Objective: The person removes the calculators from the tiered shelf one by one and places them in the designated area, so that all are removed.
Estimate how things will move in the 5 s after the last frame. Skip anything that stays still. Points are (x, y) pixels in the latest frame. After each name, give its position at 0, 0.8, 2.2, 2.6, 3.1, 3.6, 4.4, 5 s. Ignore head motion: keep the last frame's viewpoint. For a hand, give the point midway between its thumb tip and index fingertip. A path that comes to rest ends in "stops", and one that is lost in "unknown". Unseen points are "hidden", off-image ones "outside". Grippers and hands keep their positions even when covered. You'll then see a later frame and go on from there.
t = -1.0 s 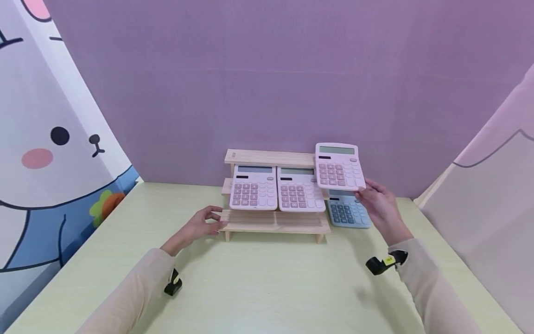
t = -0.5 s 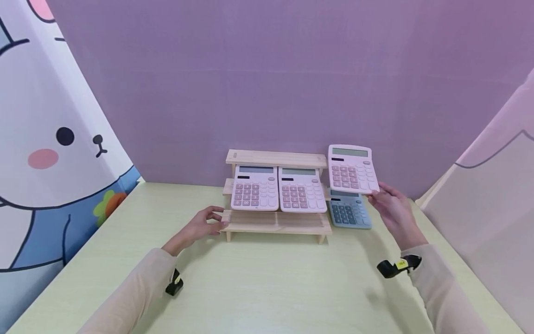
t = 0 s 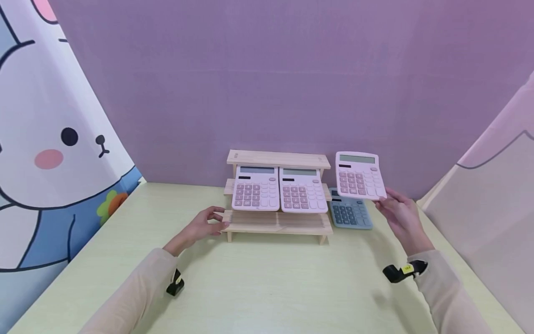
pink calculator: (360, 175) (368, 192) (391, 209) stops
right hand: (380, 194) (388, 209) (411, 225) stops

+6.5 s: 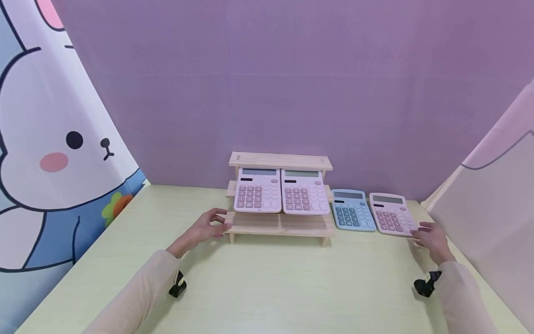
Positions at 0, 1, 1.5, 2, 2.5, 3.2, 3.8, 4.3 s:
right hand: (416, 229) (386, 225) (371, 226) (353, 224) (343, 219) (327, 210) stops

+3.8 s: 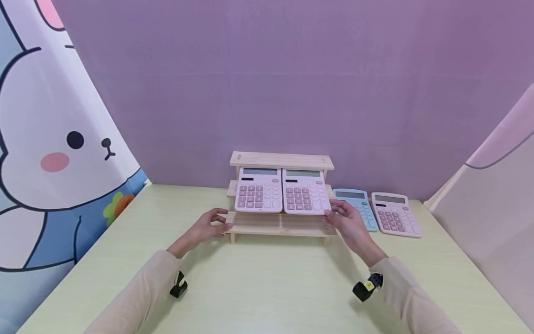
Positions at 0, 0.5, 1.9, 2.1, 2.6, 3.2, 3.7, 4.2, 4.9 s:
pink calculator: (305, 192) (306, 192) (307, 193) (308, 194) (312, 194) (322, 195) (334, 197) (344, 201) (357, 206)
right hand: (326, 208) (327, 208) (328, 209) (329, 210) (334, 212) (344, 213) (357, 216) (369, 221) (382, 227)

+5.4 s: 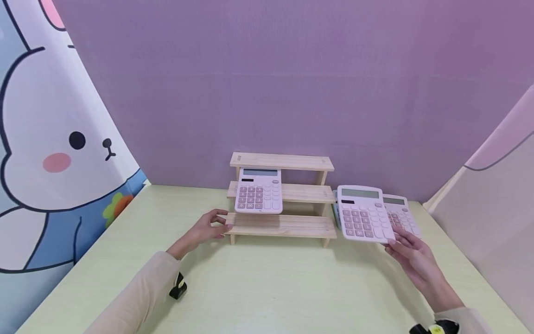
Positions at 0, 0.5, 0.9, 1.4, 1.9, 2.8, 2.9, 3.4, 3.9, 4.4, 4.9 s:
pink calculator: (364, 213) (365, 222) (365, 231) (365, 240) (366, 242) stops
right hand: (390, 236) (391, 245) (391, 251) (392, 257) (391, 260) stops

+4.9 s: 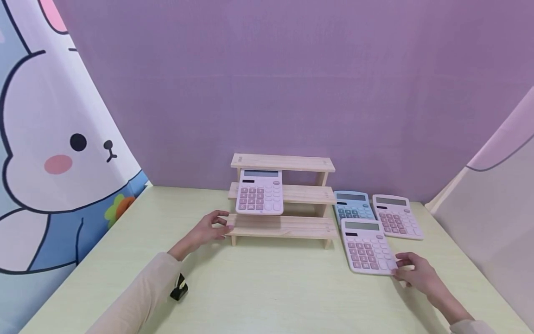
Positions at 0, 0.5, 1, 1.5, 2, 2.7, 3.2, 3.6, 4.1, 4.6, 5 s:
right hand: (395, 265) (395, 256) (377, 249) (353, 241) (328, 234) (307, 224) (292, 218) (283, 212) (280, 207) stops

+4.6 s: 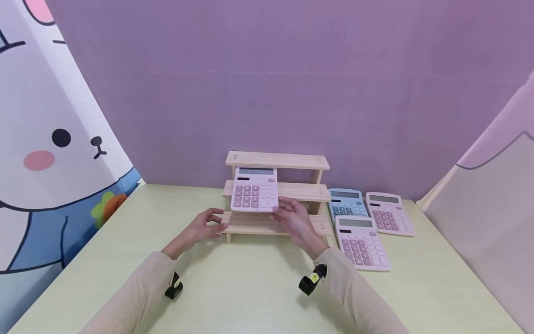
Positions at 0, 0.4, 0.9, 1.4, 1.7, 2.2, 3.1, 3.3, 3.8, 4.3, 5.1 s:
pink calculator: (255, 189) (255, 189) (255, 190) (256, 190) (257, 191) (262, 192) (282, 196) (288, 197) (304, 199) (317, 201) (336, 205)
right hand: (274, 204) (274, 204) (274, 205) (275, 206) (276, 207) (283, 208) (303, 214) (310, 215) (325, 217) (338, 220) (361, 226)

